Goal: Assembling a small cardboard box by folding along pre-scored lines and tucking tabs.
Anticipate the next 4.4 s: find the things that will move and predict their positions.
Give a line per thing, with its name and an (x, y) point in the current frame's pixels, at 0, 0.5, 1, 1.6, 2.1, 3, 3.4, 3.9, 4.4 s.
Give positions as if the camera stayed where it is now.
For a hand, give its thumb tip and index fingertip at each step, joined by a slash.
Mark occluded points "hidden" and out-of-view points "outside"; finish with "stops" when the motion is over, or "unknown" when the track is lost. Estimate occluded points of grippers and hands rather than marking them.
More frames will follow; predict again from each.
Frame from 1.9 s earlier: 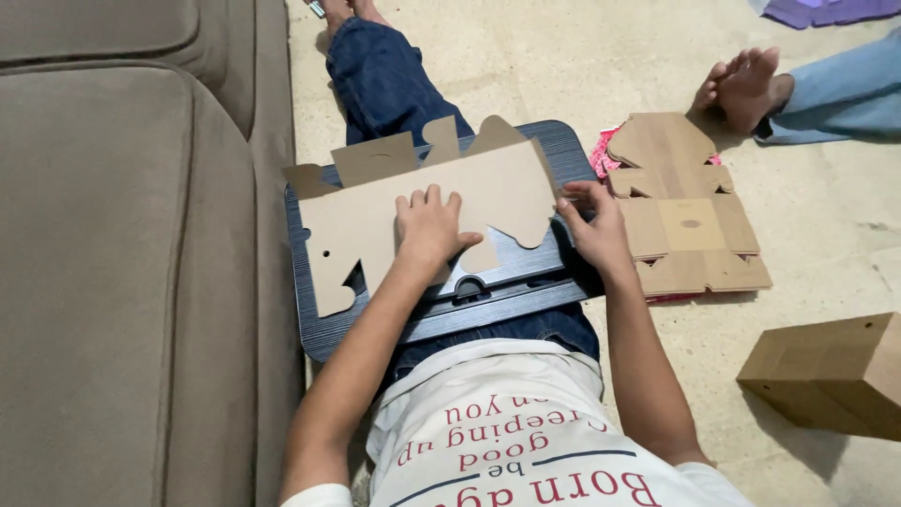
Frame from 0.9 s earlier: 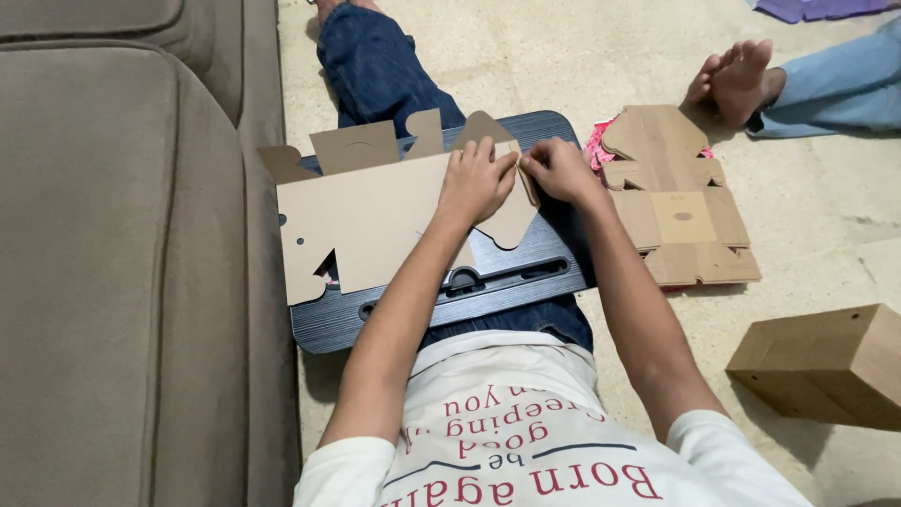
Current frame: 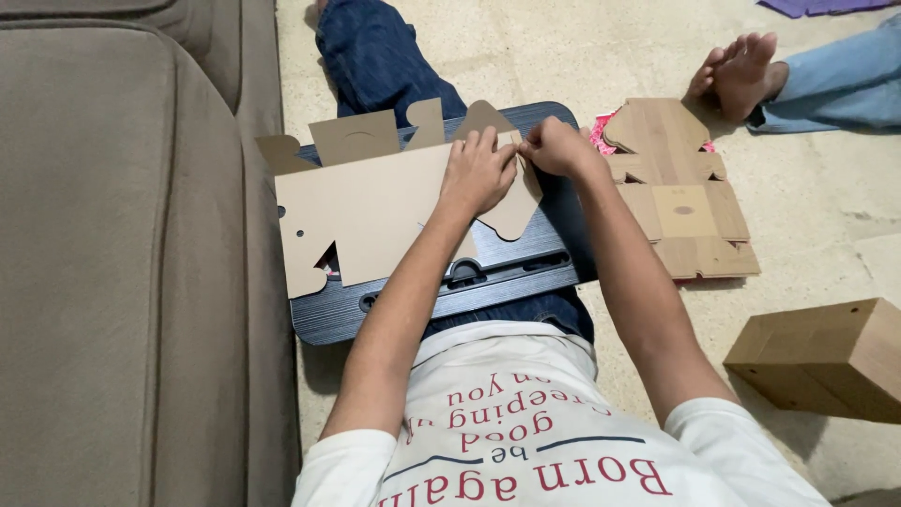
wood-grain cardboard box blank: (398, 200) (398, 199) (403, 201) (420, 188) (405, 194) (409, 206) (425, 206) (447, 201) (445, 197)
left hand: (514, 160)/(513, 152) (515, 160)/(511, 153) (515, 165)/(513, 158) (526, 250)/(526, 199) (499, 183)/(493, 186) (514, 174)/(510, 180) (552, 207)/(530, 197) (544, 224)/(541, 255) (537, 222)/(541, 243)
right hand: (520, 148)/(525, 156) (534, 185)/(535, 190) (529, 196)/(546, 182) (552, 188)/(556, 187) (538, 203)/(536, 196) (553, 216)/(533, 233) (557, 218)/(540, 236) (578, 213)/(560, 233) (559, 226)/(544, 251)

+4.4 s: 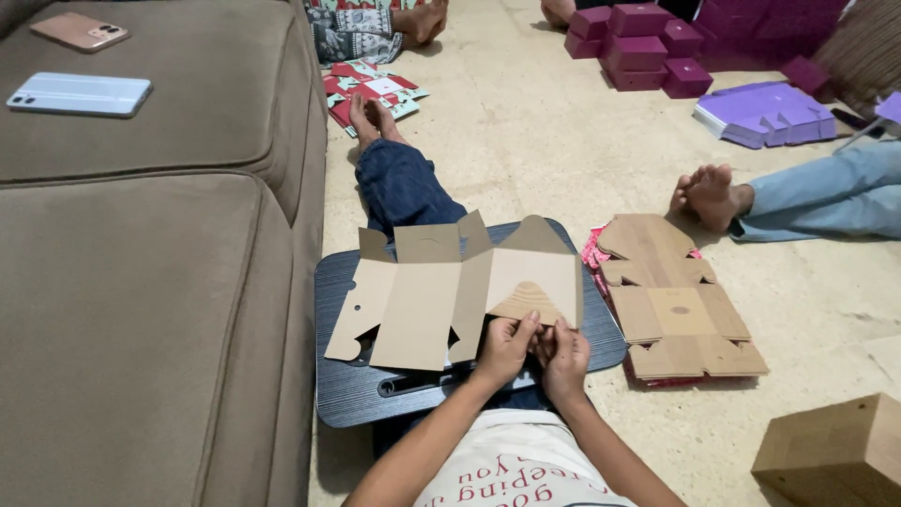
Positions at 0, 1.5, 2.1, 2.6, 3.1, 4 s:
left hand: (538, 314)/(543, 334) (512, 299)/(525, 327) (515, 304)/(524, 331) (541, 341)/(524, 318) (493, 309)/(500, 323) (488, 316)/(499, 332)
right hand: (557, 318)/(546, 341) (544, 311)/(530, 345) (530, 321)/(519, 346) (559, 313)/(551, 335) (561, 311)/(555, 334) (510, 314)/(510, 346)

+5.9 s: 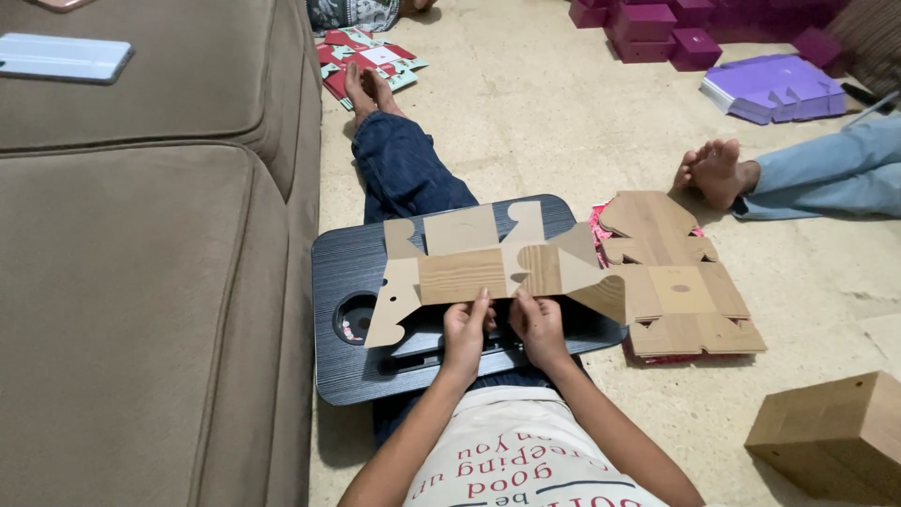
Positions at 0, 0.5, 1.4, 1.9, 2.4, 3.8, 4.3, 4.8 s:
wood-grain cardboard box blank: (490, 268) (493, 269) (495, 272) (502, 272) (510, 268) (533, 258) (530, 249) (526, 256)
left hand: (488, 292)/(491, 303) (497, 297)/(504, 310) (479, 293)/(500, 320) (476, 290)/(494, 321) (466, 288)/(490, 316) (471, 309)/(475, 322) (474, 313)/(489, 339) (471, 315)/(485, 340)
right hand: (519, 289)/(514, 318) (508, 295)/(505, 329) (508, 294)/(512, 325) (513, 290)/(514, 321) (517, 289)/(512, 318) (515, 289)/(521, 328) (499, 301)/(517, 334) (490, 308)/(494, 338)

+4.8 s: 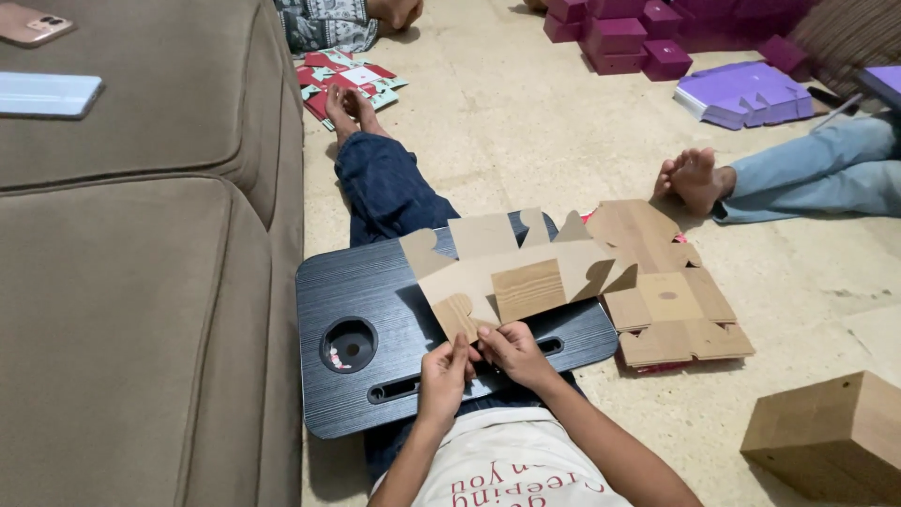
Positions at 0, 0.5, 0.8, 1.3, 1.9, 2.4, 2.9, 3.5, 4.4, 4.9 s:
wood-grain cardboard box blank: (514, 273) (516, 277) (512, 278) (514, 286) (467, 240) (454, 284) (460, 305) (458, 311) (463, 319) (450, 319)
left hand: (461, 336)/(476, 360) (465, 338)/(477, 364) (472, 288)/(465, 306) (519, 265)/(529, 270) (465, 266)/(456, 250) (478, 311)/(461, 279) (471, 313)/(438, 289) (491, 314)/(462, 300) (495, 324)/(495, 356) (478, 331)/(470, 353)
right hand: (480, 328)/(486, 358) (479, 326)/(486, 359) (468, 346)/(478, 368) (473, 354)/(484, 369) (614, 263)/(599, 281) (613, 277)/(604, 292) (604, 299)/(598, 313) (543, 335)/(543, 345) (519, 339)/(518, 342) (565, 360)/(577, 350)

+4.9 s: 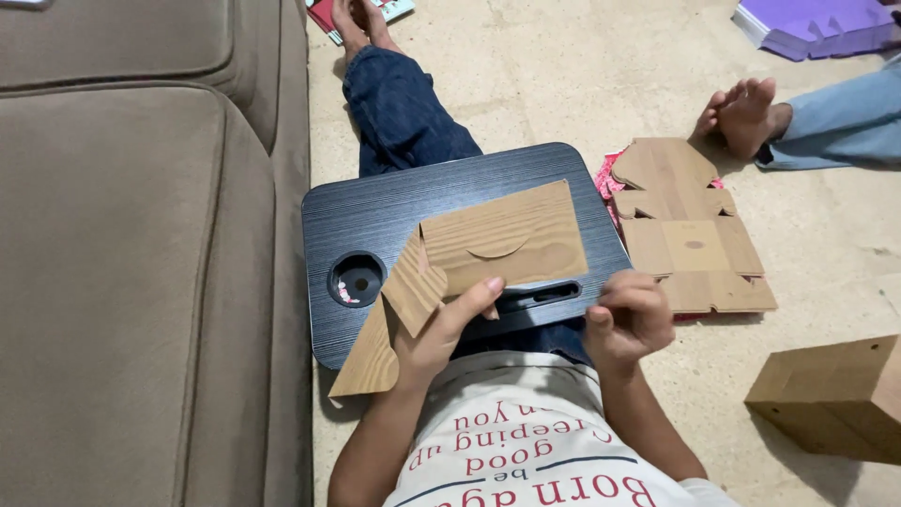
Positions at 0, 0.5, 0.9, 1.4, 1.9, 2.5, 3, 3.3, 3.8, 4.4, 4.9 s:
wood-grain cardboard box blank: (467, 261) (450, 219) (445, 249) (431, 244) (431, 248) (440, 259) (441, 261) (437, 244) stops
left hand: (500, 276)/(488, 298) (489, 259)/(471, 215) (478, 306)/(502, 310) (470, 274)/(491, 273) (483, 236)/(478, 244) (481, 224)/(497, 233) (493, 244)/(505, 236) (498, 281)/(519, 275) (498, 294)/(510, 290) stops
right hand: (591, 310)/(603, 299) (579, 260)/(590, 217) (562, 270)/(536, 237) (544, 259)/(530, 222) (519, 274)/(522, 253) (521, 228)/(532, 209) (521, 246)/(516, 227) (533, 279)/(531, 270) (506, 209)/(500, 196) (504, 214)/(496, 207) (488, 210)/(484, 194)

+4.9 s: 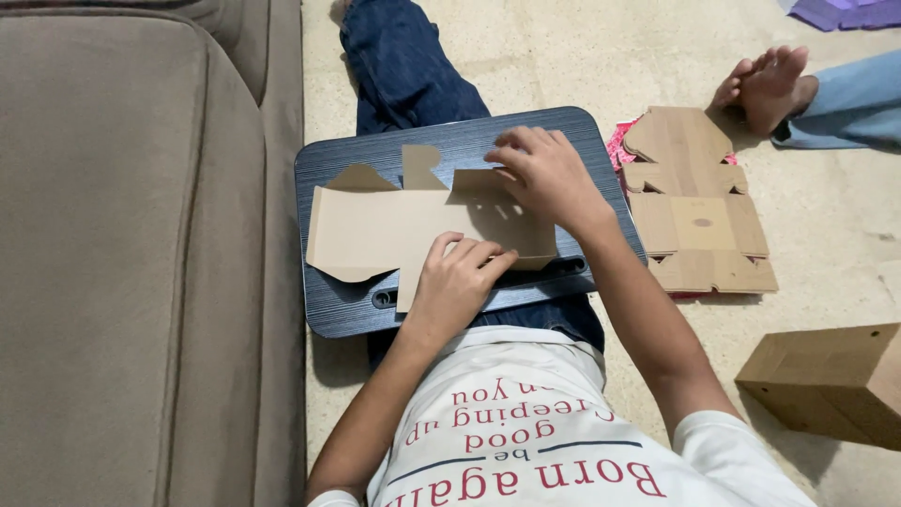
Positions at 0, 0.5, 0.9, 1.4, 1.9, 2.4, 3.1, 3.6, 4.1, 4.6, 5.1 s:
wood-grain cardboard box blank: (439, 218) (434, 219) (419, 210) (436, 134) (522, 160) (509, 190) (512, 210) (503, 208) (504, 208) (511, 212) (518, 221)
left hand: (505, 263)/(513, 257) (564, 392)/(563, 380) (560, 375)/(560, 369) (541, 308)/(528, 246) (440, 212)/(451, 176) (447, 235)/(460, 198) (460, 271)/(449, 238) (476, 261)/(462, 213) (475, 254)/(457, 205) (492, 259)/(479, 215) (487, 260)/(499, 233)
right hand: (495, 178)/(492, 160) (409, 302)/(419, 280) (404, 214)/(404, 205) (539, 58)/(531, 40) (604, 179)/(608, 161) (585, 306)/(564, 244) (554, 272)/(563, 278) (563, 253)/(560, 234) (550, 251)/(543, 283) (542, 252)/(523, 273) (530, 258)/(527, 250)

